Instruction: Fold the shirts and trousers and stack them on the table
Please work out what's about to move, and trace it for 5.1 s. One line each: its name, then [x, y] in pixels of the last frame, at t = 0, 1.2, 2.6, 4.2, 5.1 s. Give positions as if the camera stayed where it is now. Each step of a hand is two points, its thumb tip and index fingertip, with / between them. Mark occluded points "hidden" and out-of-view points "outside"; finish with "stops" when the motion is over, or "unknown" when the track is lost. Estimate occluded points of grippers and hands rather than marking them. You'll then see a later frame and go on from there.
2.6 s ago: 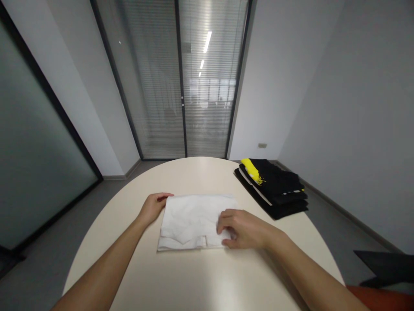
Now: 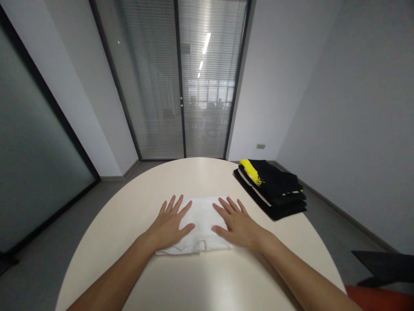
white shirt: [202, 225] [214, 214] [219, 221] [268, 173] [275, 177]
left hand: [193, 225]/[192, 203] [197, 230]/[200, 217] [196, 218]/[203, 211] [185, 205]/[187, 199] [191, 210]/[190, 197]
right hand: [214, 229]/[214, 205] [227, 205]/[237, 211] [220, 195]/[227, 197] [259, 158]/[265, 154] [215, 194]/[216, 185]

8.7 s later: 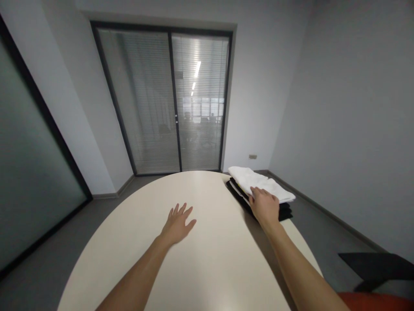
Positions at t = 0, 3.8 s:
white shirt: [260, 185] [205, 264]
left hand: [194, 220]/[192, 208] [187, 204]/[184, 200]
right hand: [252, 194]/[251, 187] [200, 265]/[197, 227]

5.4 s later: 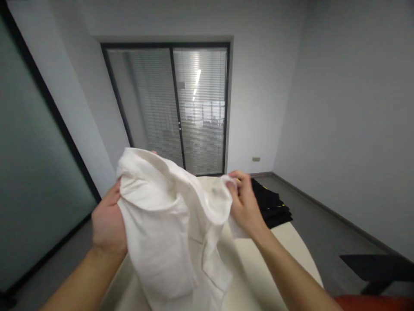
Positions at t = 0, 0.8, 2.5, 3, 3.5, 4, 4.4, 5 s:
white shirt: [176, 226] [185, 249] [178, 259] [159, 251] [153, 248] [143, 238] stops
black T-shirt with yellow and white print: [267, 198] [267, 198] [267, 198] [267, 198] [267, 198] [267, 198] [267, 198] [254, 176]
left hand: [129, 174]/[146, 159] [175, 210]/[188, 204] unknown
right hand: [230, 183]/[227, 175] [200, 242]/[196, 231] [191, 229]/[182, 215] unknown

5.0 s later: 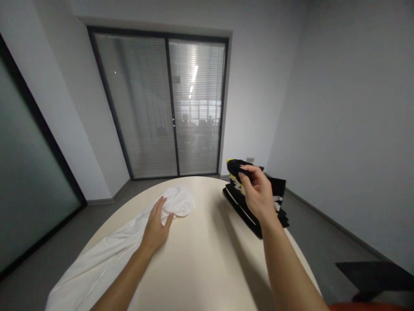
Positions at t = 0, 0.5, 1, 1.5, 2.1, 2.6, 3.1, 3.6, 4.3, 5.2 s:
black T-shirt with yellow and white print: [254, 180] [208, 245] [206, 243] [214, 245] [200, 239] [217, 222] [120, 187] [71, 165] [127, 254] [127, 254]
plain black garment: hidden [275, 209] [275, 209] [275, 209] [275, 209] [275, 209] [275, 209] [275, 209] [248, 190] [196, 260]
left hand: [171, 212]/[167, 199] [195, 199]/[192, 196] [192, 197]/[195, 199] [215, 222]/[210, 194] [173, 188]/[186, 186] [212, 217]/[203, 191] unknown
right hand: [242, 174]/[239, 170] [220, 191]/[219, 183] [220, 188]/[213, 192] [218, 198]/[207, 183] [206, 205]/[206, 203] [228, 177]/[228, 174] [199, 252]/[177, 214] [221, 201]/[219, 195] [241, 192]/[242, 190] [200, 217]/[192, 221]

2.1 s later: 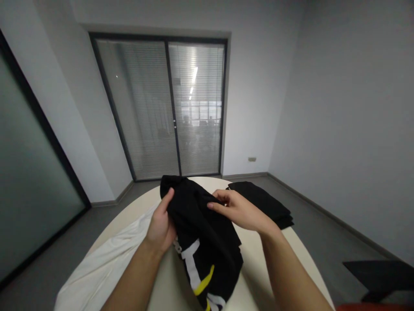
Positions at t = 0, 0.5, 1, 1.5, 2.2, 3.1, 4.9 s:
black T-shirt with yellow and white print: [204, 238] [220, 221] [126, 188] [80, 169] [139, 270] stops
plain black garment: [263, 200] [263, 200] [263, 200] [263, 200] [250, 188] [200, 255] [210, 243]
left hand: [176, 188]/[189, 185] [215, 216]/[205, 190] unknown
right hand: [209, 204]/[208, 202] [230, 176]/[229, 173] [203, 249]/[181, 213] [223, 200]/[222, 194] [244, 191]/[244, 190] [203, 216]/[195, 220] [238, 174]/[231, 175]

